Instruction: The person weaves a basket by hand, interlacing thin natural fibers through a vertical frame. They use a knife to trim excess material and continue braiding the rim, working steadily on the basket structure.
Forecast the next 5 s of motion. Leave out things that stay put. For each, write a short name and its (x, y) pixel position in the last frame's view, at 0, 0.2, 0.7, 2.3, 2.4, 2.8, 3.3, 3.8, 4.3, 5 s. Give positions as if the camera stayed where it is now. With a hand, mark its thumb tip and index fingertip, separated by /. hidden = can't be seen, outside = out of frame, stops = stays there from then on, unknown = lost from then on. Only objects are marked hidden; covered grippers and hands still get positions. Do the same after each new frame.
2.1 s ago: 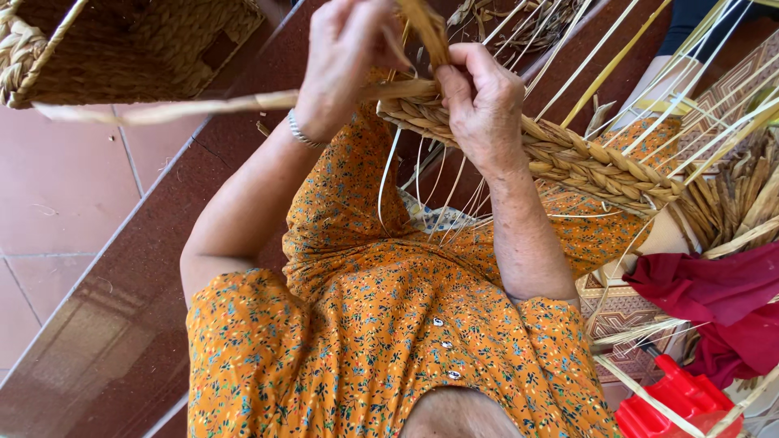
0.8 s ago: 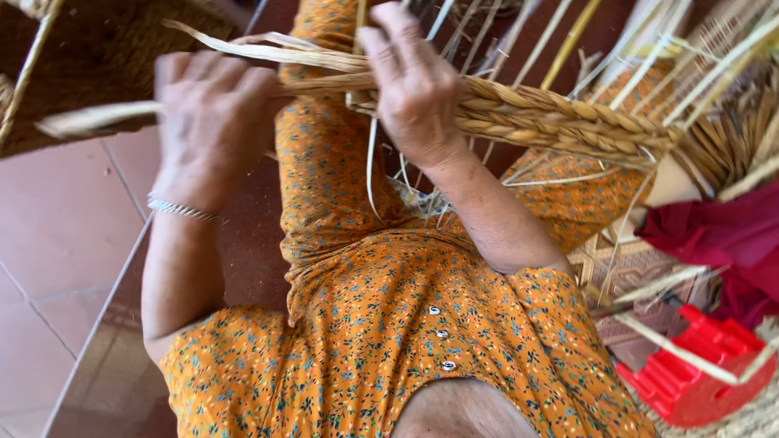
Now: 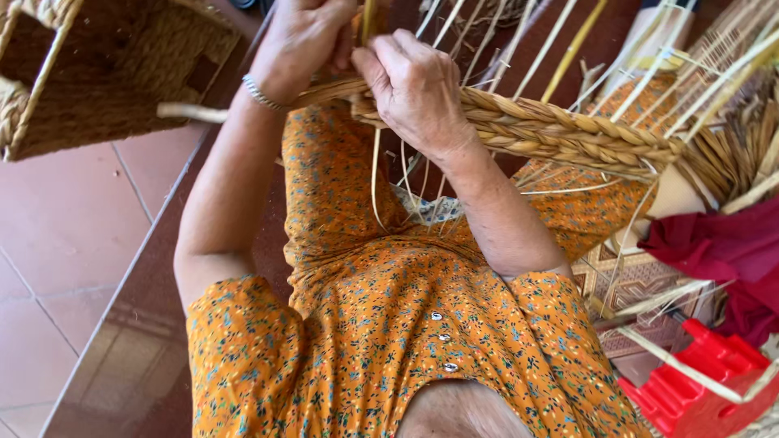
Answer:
partly woven basket on a frame: (536, 128) (522, 129) (477, 117) (447, 80) (452, 87) (507, 145) (435, 127) (478, 108) (423, 101) (434, 73)
thin pale stick: hidden hidden hidden hidden (701, 350) (583, 191) (335, 147) (277, 155) (327, 135) (374, 136)
left hand: (352, 8)/(361, 28) (343, 17)/(345, 28) outside/(209, 25) (223, 29)/(248, 32) (242, 52)/(256, 48) (334, 147)/(328, 143) (326, 167)/(324, 159) (272, 145)/(281, 133) (320, 82)/(319, 63) (359, 51)/(362, 40)
right hand: (355, 56)/(371, 49) (344, 73)/(363, 64) (526, 129)/(516, 127) unknown

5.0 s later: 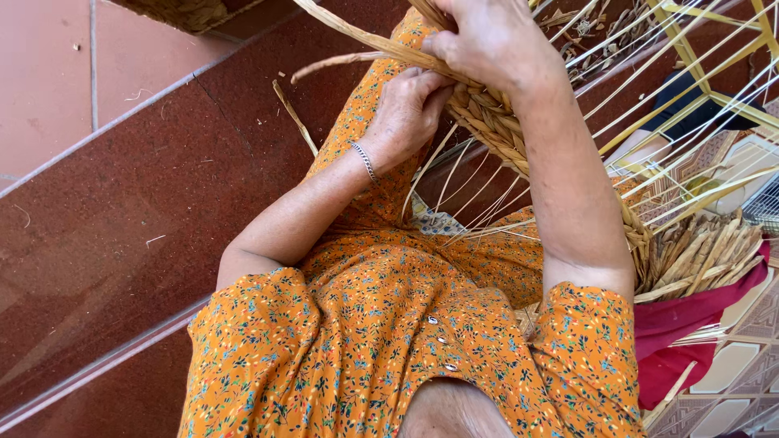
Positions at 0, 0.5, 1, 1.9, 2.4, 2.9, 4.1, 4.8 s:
partly woven basket on a frame: (511, 140) (527, 151) (529, 163) (557, 173) (567, 178) (580, 183) (594, 194) (588, 192)
thin pale stick: (426, 164) hidden hidden hidden hidden hidden (365, 138) (365, 138)
left hand: (452, 86)/(458, 78) (463, 55)/(453, 39) (465, 60)/(477, 39) (477, 62)/(473, 47) (472, 56)/(466, 48) (476, 68)/(484, 54) (494, 85)/(507, 75) (508, 60)/(530, 32)
right hand: (432, 41)/(442, 15) (491, 42)/(486, 31) (506, 58)/(504, 61) (493, 77)/(530, 58) (527, 76)/(547, 62) (493, 127)/(498, 126) (528, 93)/(531, 79) (517, 112)/(535, 127)

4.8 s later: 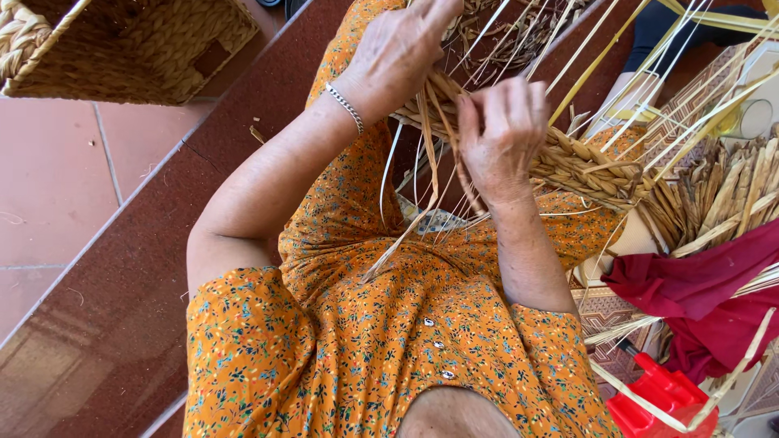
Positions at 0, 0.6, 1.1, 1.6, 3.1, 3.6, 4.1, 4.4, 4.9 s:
partly woven basket on a frame: (554, 158) (497, 135) (532, 148) (516, 153) (575, 155) (618, 169) (584, 152) (613, 164) (534, 140)
long pale water hyacinth strand: hidden hidden hidden hidden hidden (531, 138) (484, 277) (522, 6) outside
left hand: (440, 47)/(448, 15) (439, 98)/(457, 77) (473, 88)/(479, 65) (452, 96)/(450, 86) (485, 73)/(483, 72) (466, 71)/(471, 64) (458, 87)/(468, 81) (486, 46)/outside (478, 84)/(489, 71)
right hand: (458, 96)/(480, 106) (510, 71)/(513, 67) (515, 93)/(506, 94) (480, 95)/(512, 97) (714, 181)/(718, 185) (546, 104)/(560, 112) (474, 80)/(495, 85) (497, 131)/(516, 121) (566, 72)/(571, 72)

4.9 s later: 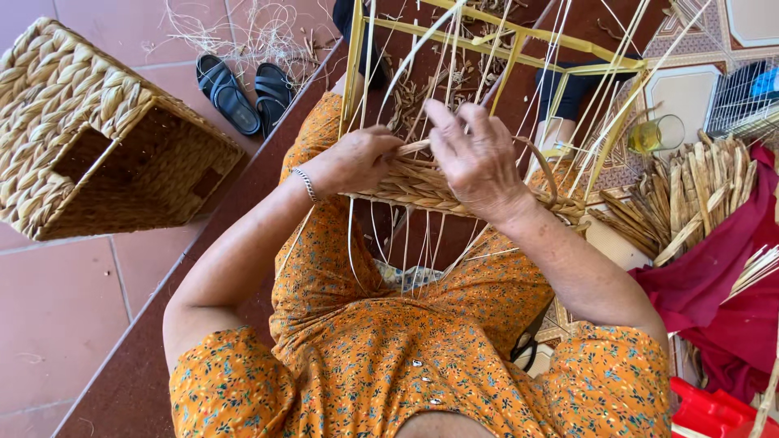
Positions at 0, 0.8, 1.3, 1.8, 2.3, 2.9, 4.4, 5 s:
partly woven basket on a frame: (444, 189) (466, 190) (461, 191) (505, 191) (496, 196) (446, 187) stops
long pale water hyacinth strand: (420, 46) (452, 44) (445, 70) (382, 102) (430, 34) (462, 26) hidden hidden
left hand: (390, 159)/(397, 148) (396, 157)/(390, 145) (396, 148)/(387, 143) (396, 150)/(388, 139) (394, 150)/(402, 134) (410, 169)/(410, 158) (406, 155)/(403, 145) (419, 143)/(414, 100)
right hand: (440, 134)/(443, 133) (451, 138)/(468, 142) (472, 144)/(483, 114) (420, 160)/(439, 165) (419, 193)/(434, 169) (435, 134)/(433, 130) (429, 159)/(439, 133) (450, 176)/(456, 174)

